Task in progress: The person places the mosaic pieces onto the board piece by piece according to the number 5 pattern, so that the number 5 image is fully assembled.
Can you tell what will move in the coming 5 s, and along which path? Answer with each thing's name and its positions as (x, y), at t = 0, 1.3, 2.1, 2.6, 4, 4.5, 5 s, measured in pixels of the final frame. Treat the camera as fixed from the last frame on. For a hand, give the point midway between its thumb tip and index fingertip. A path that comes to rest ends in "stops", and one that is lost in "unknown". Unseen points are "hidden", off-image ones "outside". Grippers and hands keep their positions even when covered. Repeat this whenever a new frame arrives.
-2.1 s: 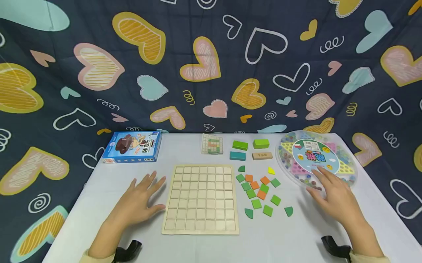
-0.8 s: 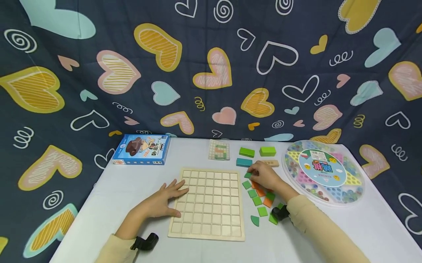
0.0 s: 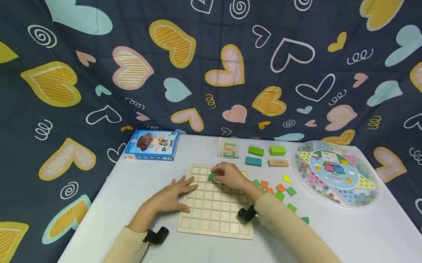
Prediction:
orange square tile: (264, 184) hidden (264, 182) (253, 178) (209, 186) stops
orange square tile: (270, 191) (270, 191) (270, 191) hidden hidden (269, 191) (260, 184)
right hand: (210, 176) (248, 173) (263, 181) (251, 178) (240, 184) (266, 191) (256, 185)

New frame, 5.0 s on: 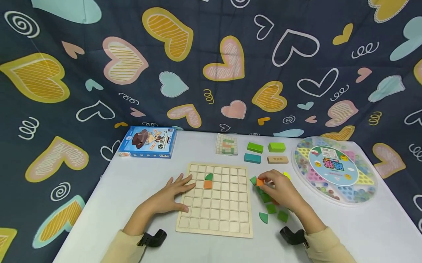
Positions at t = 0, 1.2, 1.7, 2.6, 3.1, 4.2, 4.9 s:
orange square tile: (260, 183) (207, 193) stops
orange square tile: (277, 200) (277, 200) (276, 199) (274, 197) (224, 192) (216, 194) (216, 194)
right hand: (256, 184) (204, 193) (261, 191) (271, 198) (222, 192) (218, 191) (278, 183)

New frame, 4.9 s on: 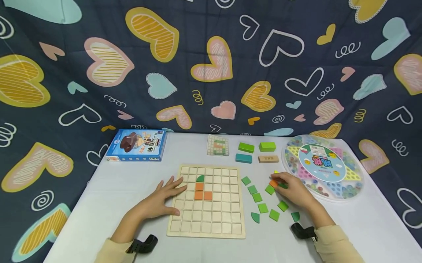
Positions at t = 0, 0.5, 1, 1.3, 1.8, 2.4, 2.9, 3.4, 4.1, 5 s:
orange square tile: (274, 183) (273, 183) (246, 187) (223, 194) (216, 196) stops
green square tile: (246, 180) (246, 180) (246, 180) (246, 180) (246, 180) (246, 180) (246, 181) (245, 178) (209, 178) (208, 179)
right hand: (269, 182) (271, 182) (243, 187) (220, 194) (213, 196) (223, 188) (246, 178) (243, 180) (207, 177) (205, 179)

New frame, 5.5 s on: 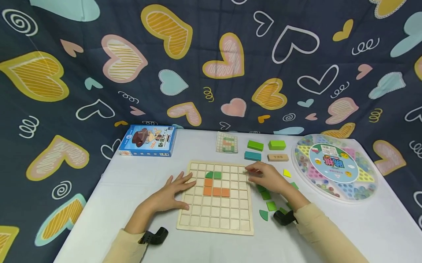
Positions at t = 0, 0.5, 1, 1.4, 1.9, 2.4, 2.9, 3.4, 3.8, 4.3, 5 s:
light green square tile: (278, 188) (278, 188) (277, 188) (255, 179) (228, 176) stops
green square tile: (261, 188) (261, 188) (261, 188) (261, 188) (261, 188) (261, 188) (261, 188) (261, 188) (260, 185) (258, 180) (235, 177)
right hand: (244, 174) (271, 185) (273, 188) (252, 180) (225, 175) (222, 176) (227, 172) (256, 181) (257, 184) (255, 181) (231, 176)

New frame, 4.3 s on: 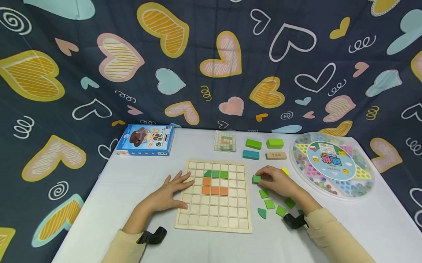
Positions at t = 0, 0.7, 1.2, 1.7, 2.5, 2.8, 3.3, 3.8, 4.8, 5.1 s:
green square tile: (256, 179) (233, 175) stops
yellow quarter-circle tile: (286, 171) (286, 171) (286, 171) (285, 171) (283, 172) (277, 172) (244, 186) (232, 191) stops
right hand: (254, 180) (229, 175) (233, 174) (273, 168) (279, 171) (275, 172) (242, 185) (229, 190) (259, 188) (261, 193)

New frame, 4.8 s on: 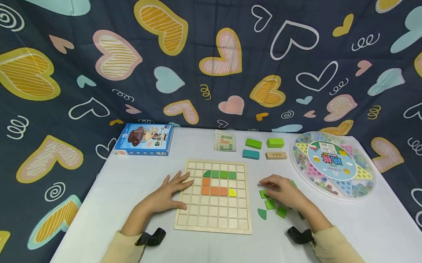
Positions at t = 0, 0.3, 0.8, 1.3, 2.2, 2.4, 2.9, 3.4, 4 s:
light green square tile: (263, 194) (263, 193) (252, 193) (233, 201) stops
light green square tile: (290, 203) (290, 203) (290, 203) (290, 203) (290, 203) (290, 203) (289, 201) (251, 208) (233, 212)
right hand: (259, 188) (261, 193) (251, 194) (232, 202) (270, 197) (284, 200) (286, 202) (249, 209) (230, 212)

